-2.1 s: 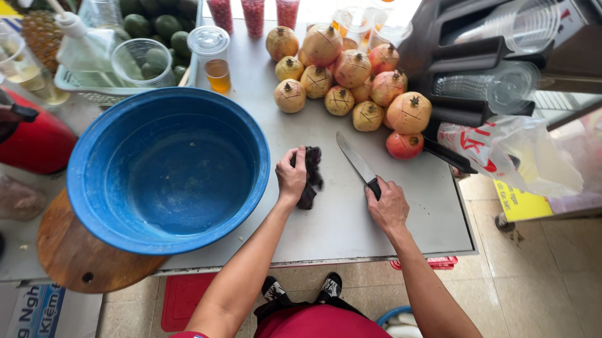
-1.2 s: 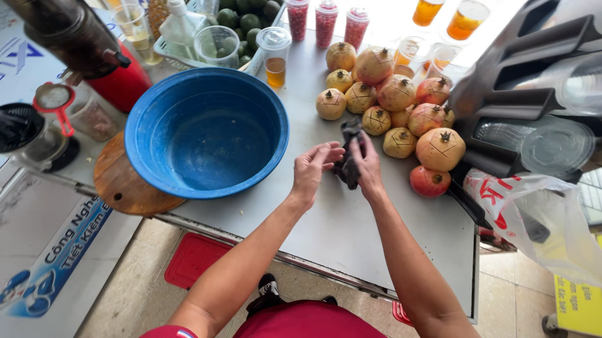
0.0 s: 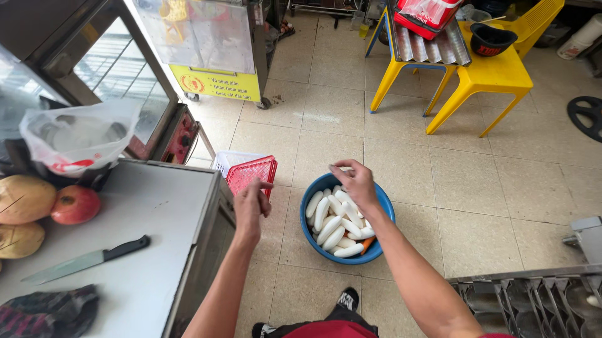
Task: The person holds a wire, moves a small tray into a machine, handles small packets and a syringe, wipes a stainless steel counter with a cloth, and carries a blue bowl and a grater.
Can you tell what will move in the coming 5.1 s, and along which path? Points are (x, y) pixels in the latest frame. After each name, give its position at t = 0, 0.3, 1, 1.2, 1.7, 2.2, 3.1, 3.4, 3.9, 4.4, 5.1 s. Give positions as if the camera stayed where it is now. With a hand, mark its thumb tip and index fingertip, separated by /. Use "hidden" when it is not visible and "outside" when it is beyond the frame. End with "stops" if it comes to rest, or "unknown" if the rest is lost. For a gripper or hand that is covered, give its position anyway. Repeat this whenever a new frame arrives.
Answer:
left hand: (254, 178)/(270, 187) (335, 164)/(343, 171) (425, 112)/(415, 99) (451, 96)/(448, 87) (530, 57)/(527, 56) (583, 28)/(575, 26) outside outside outside outside outside
right hand: (332, 167)/(334, 172) (408, 164)/(414, 179) (488, 127)/(489, 128) (509, 114)/(509, 114) (572, 72)/(571, 85) outside outside outside outside outside outside

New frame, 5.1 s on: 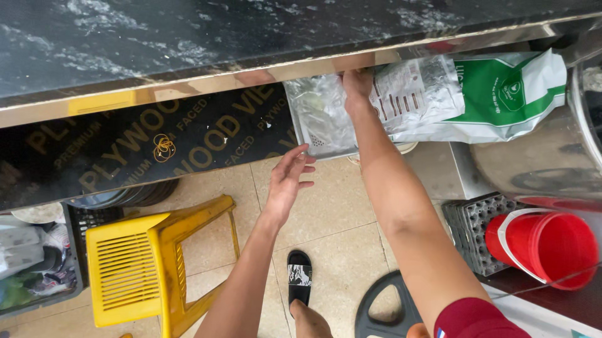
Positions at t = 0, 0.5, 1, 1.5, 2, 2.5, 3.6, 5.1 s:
crumpled clear plastic bag: (318, 111) (318, 111) (309, 117) (350, 136) (325, 112) (338, 104) stops
light blue grater: hidden hidden hidden hidden (439, 93) (389, 156) hidden hidden
left hand: (301, 158)/(306, 146) (285, 158)/(292, 149) (302, 163)/(297, 148) (347, 168)/(314, 151) (312, 116)/(314, 126) (338, 148)/(333, 142) unknown
right hand: (345, 62)/(346, 62) (346, 56)/(346, 57) (342, 60)/(351, 57) (372, 64)/(386, 60) (412, 124)/(433, 115) (388, 210)/(388, 194) unknown

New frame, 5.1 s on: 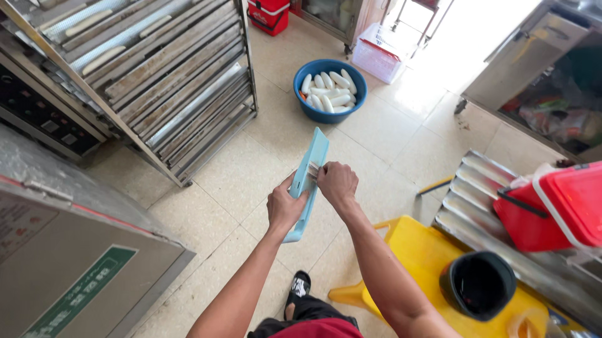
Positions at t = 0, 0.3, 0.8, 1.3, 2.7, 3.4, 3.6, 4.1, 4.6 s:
light blue grater: (308, 181) (300, 112) (301, 28) outside (392, 164) outside outside outside hidden
left hand: (307, 192)/(298, 170) (300, 115)/(292, 102) (295, 24)/(300, 30) outside (387, 134)/(398, 160) outside outside outside unknown
right hand: (321, 170)/(324, 174) (313, 101)/(315, 107) (333, 17)/(330, 23) outside/(361, 5) (367, 165)/(377, 178) outside outside outside unknown

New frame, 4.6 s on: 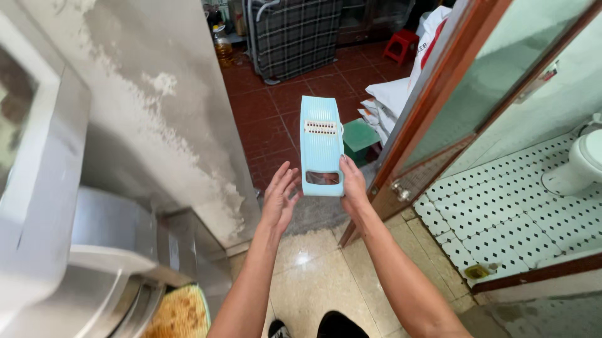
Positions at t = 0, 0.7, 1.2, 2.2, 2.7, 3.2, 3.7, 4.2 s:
light blue grater: (322, 146) (275, 15) outside outside outside outside outside outside
left hand: (289, 173)/(289, 162) (274, 19)/(275, 21) outside outside outside outside outside outside
right hand: (342, 157)/(334, 151) (292, 18)/(289, 21) outside outside outside outside outside outside

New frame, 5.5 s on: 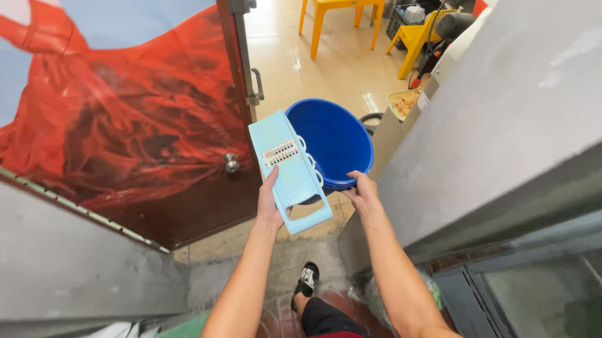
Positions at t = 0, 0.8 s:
light blue grater: (289, 170) outside
blue plastic bucket: (329, 144) (354, 2)
left hand: (275, 167)/(291, 160) outside
right hand: (350, 174)/(347, 174) (360, 26)/(359, 31)

